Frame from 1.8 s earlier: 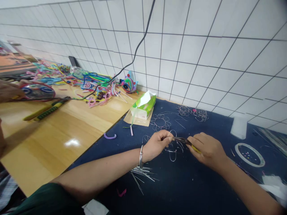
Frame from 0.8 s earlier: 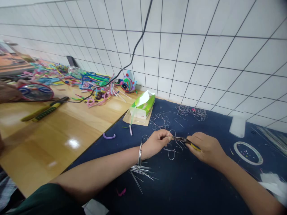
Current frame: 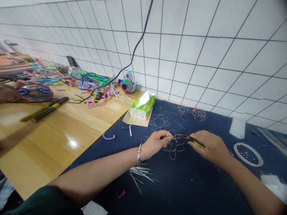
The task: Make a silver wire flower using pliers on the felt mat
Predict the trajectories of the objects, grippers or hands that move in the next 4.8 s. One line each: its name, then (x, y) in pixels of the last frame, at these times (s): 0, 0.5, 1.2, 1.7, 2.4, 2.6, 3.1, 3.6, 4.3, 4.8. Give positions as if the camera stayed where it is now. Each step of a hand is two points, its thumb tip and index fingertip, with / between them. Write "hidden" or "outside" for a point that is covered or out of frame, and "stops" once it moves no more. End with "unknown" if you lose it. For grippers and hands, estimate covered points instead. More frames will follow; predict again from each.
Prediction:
yellow-handled pliers: (191, 140) (188, 141) (188, 144) stops
silver wire flower: (173, 144) (171, 145) (170, 143) (168, 145) (172, 146) (172, 146) (172, 146) (171, 145) (172, 145) (171, 150)
left hand: (172, 137)/(173, 139) (172, 140)/(172, 142) (168, 142)/(170, 142) (170, 140)/(168, 142) (172, 141)/(171, 142) stops
right hand: (192, 143)/(191, 138) (197, 144)/(190, 139) (191, 148)/(191, 144) (189, 146)/(189, 143) stops

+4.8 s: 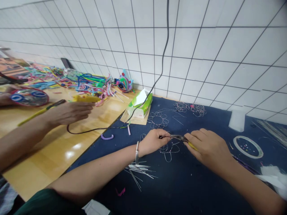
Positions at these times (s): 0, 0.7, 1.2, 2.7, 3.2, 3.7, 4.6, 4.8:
left hand: (170, 139)/(171, 141) (169, 136)/(168, 139) (167, 132)/(167, 135) (169, 136)/(168, 136) (169, 136)/(168, 136) (169, 135)/(168, 135) stops

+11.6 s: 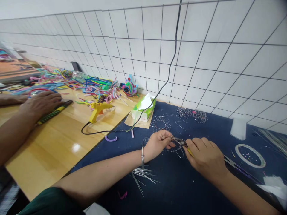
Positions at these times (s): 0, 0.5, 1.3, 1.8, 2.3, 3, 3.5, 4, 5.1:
right hand: (188, 149)/(188, 142) (187, 149)/(188, 141) (188, 150)/(190, 144) (191, 150)/(192, 149) (189, 150)/(192, 151) (189, 151)/(193, 152) (191, 149)/(192, 143) (192, 147)/(193, 143) (192, 146)/(195, 147)

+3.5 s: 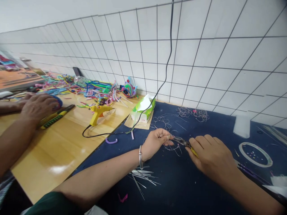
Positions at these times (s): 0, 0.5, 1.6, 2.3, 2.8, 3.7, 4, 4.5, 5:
yellow-handled pliers: (187, 145) (189, 143) (189, 144) (190, 144) (188, 147) (183, 143) (170, 146) (157, 140) (163, 147)
silver wire flower: (173, 145) (173, 144) (172, 147) (172, 147) (168, 148) (159, 130) (155, 128) (151, 126) (153, 127)
small bent silver wire piece: hidden hidden hidden hidden hidden (149, 142) (149, 142) (149, 142) (154, 147)
left hand: (171, 136)/(171, 137) (172, 137)/(171, 137) (173, 138)/(171, 139) (173, 141)/(174, 142) (174, 142)/(175, 138) (158, 122)/(158, 123) (154, 118)/(153, 119) (150, 115)/(150, 115) (152, 117)/(153, 118)
right hand: (191, 149)/(192, 143) (192, 146)/(193, 143) (192, 146)/(195, 147) (192, 145)/(193, 143) (189, 149)/(190, 147) (182, 146)/(182, 142) (170, 148)/(170, 145) (157, 143)/(161, 140) (164, 149)/(168, 147)

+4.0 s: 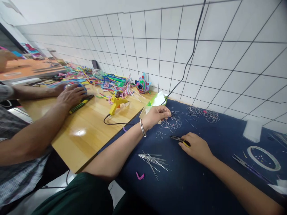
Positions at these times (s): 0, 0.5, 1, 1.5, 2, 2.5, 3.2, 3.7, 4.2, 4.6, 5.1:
yellow-handled pliers: (182, 140) (171, 134) (176, 140) (195, 150) (205, 139) (197, 131) (188, 125) (186, 127) (191, 127) (189, 128) (191, 129)
silver wire flower: (172, 122) (168, 120) (170, 121) (174, 128) (177, 129) (178, 128) (177, 126) (176, 126) (178, 127) stops
small bent silver wire piece: (162, 134) (162, 134) (167, 139) (181, 147) (185, 134) hidden hidden hidden hidden hidden hidden
left hand: (171, 114)/(170, 115) (169, 111)/(168, 111) (170, 113)/(170, 113) (176, 121)/(175, 121) (179, 122)/(177, 123) (177, 122)/(177, 124) (174, 122)/(173, 123) (174, 122)/(172, 123) (175, 122)/(173, 123) stops
right hand: (182, 143)/(182, 140) (170, 137)/(173, 134) (177, 142)/(180, 141) (197, 152)/(198, 151) (206, 143)/(207, 138) (198, 133)/(200, 130) (190, 129)/(193, 124) (189, 131)/(192, 126) (192, 132)/(195, 127) stops

